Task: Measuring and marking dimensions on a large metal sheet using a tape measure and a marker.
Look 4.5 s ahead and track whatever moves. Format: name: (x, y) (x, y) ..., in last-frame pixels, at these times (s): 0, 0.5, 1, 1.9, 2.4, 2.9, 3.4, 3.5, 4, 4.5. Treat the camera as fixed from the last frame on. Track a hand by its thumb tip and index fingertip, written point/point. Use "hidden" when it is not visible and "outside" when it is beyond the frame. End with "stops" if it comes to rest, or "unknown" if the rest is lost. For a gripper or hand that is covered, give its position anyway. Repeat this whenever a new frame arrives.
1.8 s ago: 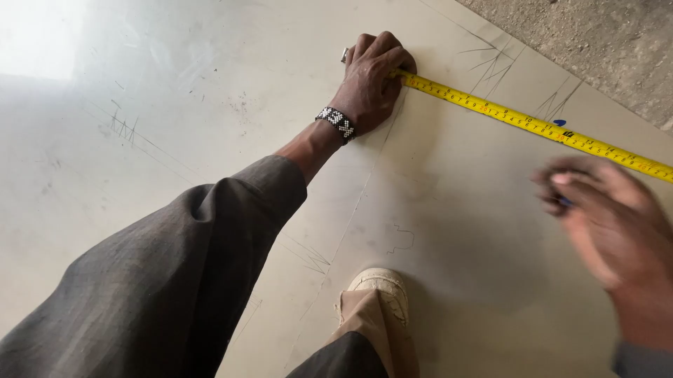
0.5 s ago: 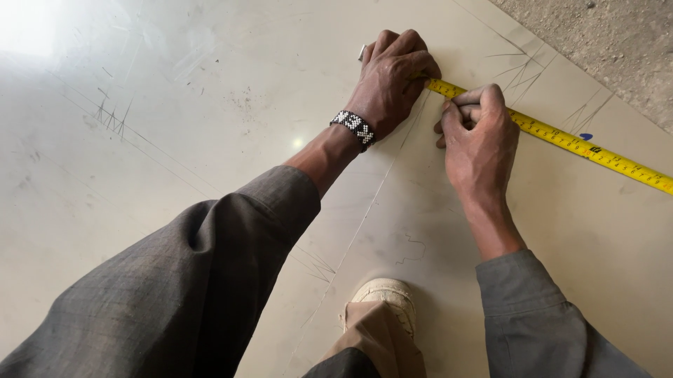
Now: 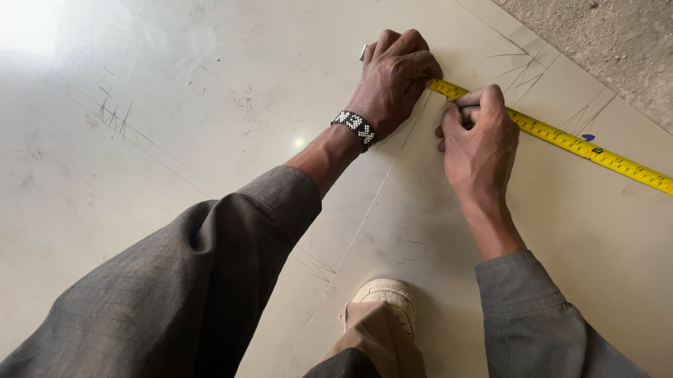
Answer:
yellow tape measure: (555, 136) (559, 137) (559, 138) (561, 138) (565, 138) (561, 138) (572, 144) (567, 140) stops
short blue pencil: (463, 111) (470, 111) (467, 109) (486, 116) (494, 114) (485, 113) (501, 118) stops
right hand: (451, 104)/(459, 113) (457, 104)/(460, 114) (457, 102)/(462, 115) (473, 109)/(476, 119) (478, 108)/(480, 118) (470, 107)/(474, 118) (492, 115)/(493, 123) stops

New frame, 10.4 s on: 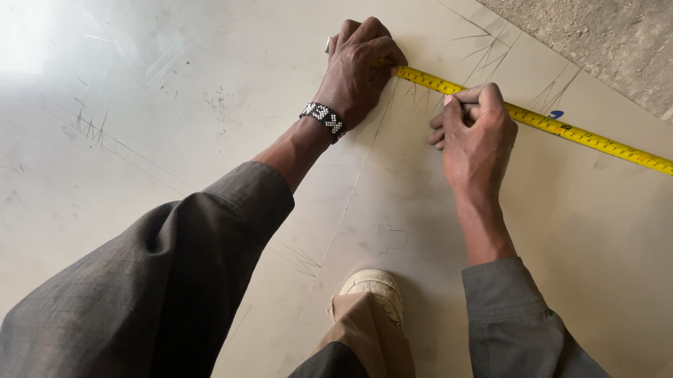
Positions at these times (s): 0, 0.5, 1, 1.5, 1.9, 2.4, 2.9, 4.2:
yellow tape measure: (531, 119) (569, 131) (534, 120) stops
short blue pencil: (462, 106) (512, 128) (576, 103) (578, 102) (579, 103) (581, 103) (582, 103) (602, 110)
left hand: (393, 67)/(401, 71) (396, 68)/(404, 70) (394, 71)/(406, 70) (404, 71)/(427, 70) (437, 85)/(448, 83) (429, 81)/(448, 82) (423, 80)/(438, 78) (435, 86)/(445, 86)
right hand: (453, 99)/(453, 110) (512, 132)/(484, 129) (551, 126)/(558, 123) (551, 125)/(562, 122) (551, 127)/(564, 122) (554, 127)/(564, 125) (551, 127)/(564, 125) (573, 129)/(577, 128)

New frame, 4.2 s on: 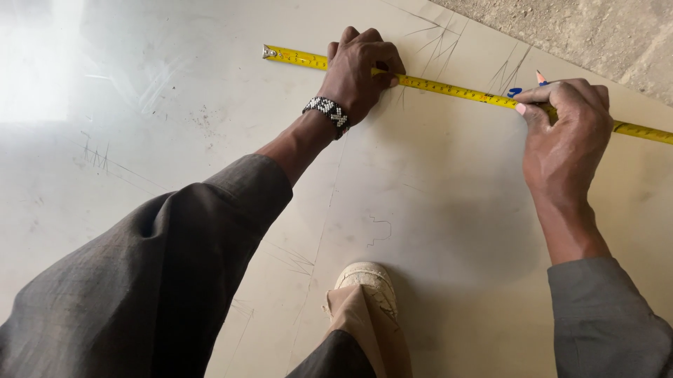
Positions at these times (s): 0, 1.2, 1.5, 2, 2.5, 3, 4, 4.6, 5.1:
yellow tape measure: (489, 99) (470, 96) (475, 97) (475, 96) (484, 96) (483, 99) (476, 97) (478, 96) (484, 98)
short blue pencil: (545, 83) (489, 113) (528, 80) (517, 83) (520, 82) (506, 115) (499, 108) (502, 106) (500, 112)
left hand: (393, 81)/(400, 80) (381, 82)/(392, 82) (381, 78)/(393, 82) (389, 81)/(398, 79) (459, 93)/(470, 89) (447, 88)/(467, 96) (444, 88)/(466, 94) (445, 83)/(466, 94) (451, 86)/(467, 95)
right hand: (523, 104)/(524, 103) (484, 113)/(485, 108) (507, 94)/(505, 82) (494, 104)/(501, 97) (498, 100)/(504, 98) (496, 112)/(501, 105) (492, 103)/(494, 110) (494, 102)/(494, 107) (494, 110)/(501, 119)

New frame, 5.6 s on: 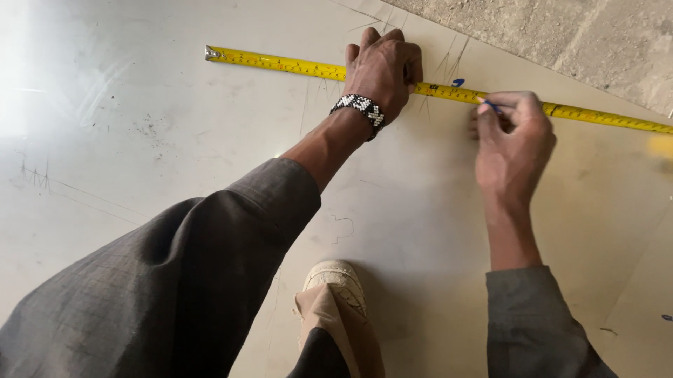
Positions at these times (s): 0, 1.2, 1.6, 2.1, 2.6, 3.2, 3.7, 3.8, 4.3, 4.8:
yellow tape measure: (442, 91) (443, 93) (445, 92) (457, 94) (473, 97) stops
short blue pencil: (491, 106) (473, 122) (486, 111) (529, 135) (637, 113) (571, 131) (564, 130) (564, 130) (562, 129) (553, 149)
right hand: (484, 104)/(485, 99) (463, 122)/(459, 137) (476, 105)/(478, 117) (527, 136)/(514, 138) (632, 111)/(619, 102) (559, 124)/(558, 130) (554, 125)/(555, 129) (554, 125)/(555, 129) (551, 124)/(551, 132) (547, 154)/(538, 159)

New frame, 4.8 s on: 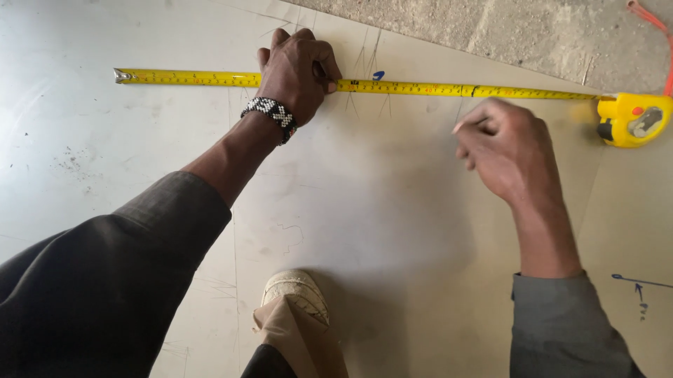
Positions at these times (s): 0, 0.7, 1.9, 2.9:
yellow tape measure: (393, 88) (394, 88) (446, 70) (415, 93)
short blue pencil: (470, 128) (482, 106) (455, 318) hidden
left hand: (329, 87)/(336, 86) (329, 88)/(335, 87) (388, 51)/(408, 63) (376, 94)/(389, 93)
right hand: (466, 134)/(459, 139) (472, 100)/(473, 109) (459, 315)/(453, 325) (582, 138)/(602, 117)

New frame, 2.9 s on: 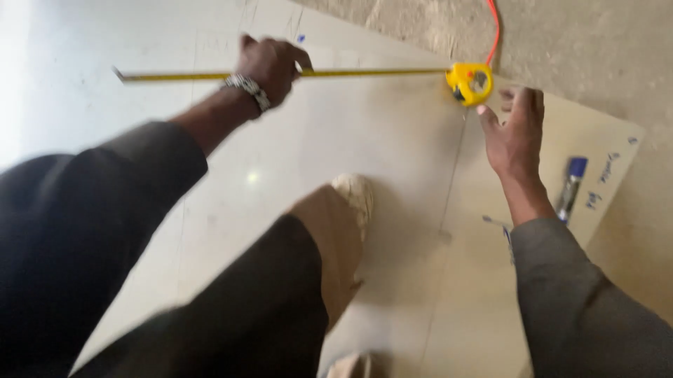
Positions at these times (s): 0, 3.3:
yellow tape measure: (331, 73) (466, 87)
left hand: (295, 74)/(308, 73) (343, 74)/(365, 78)

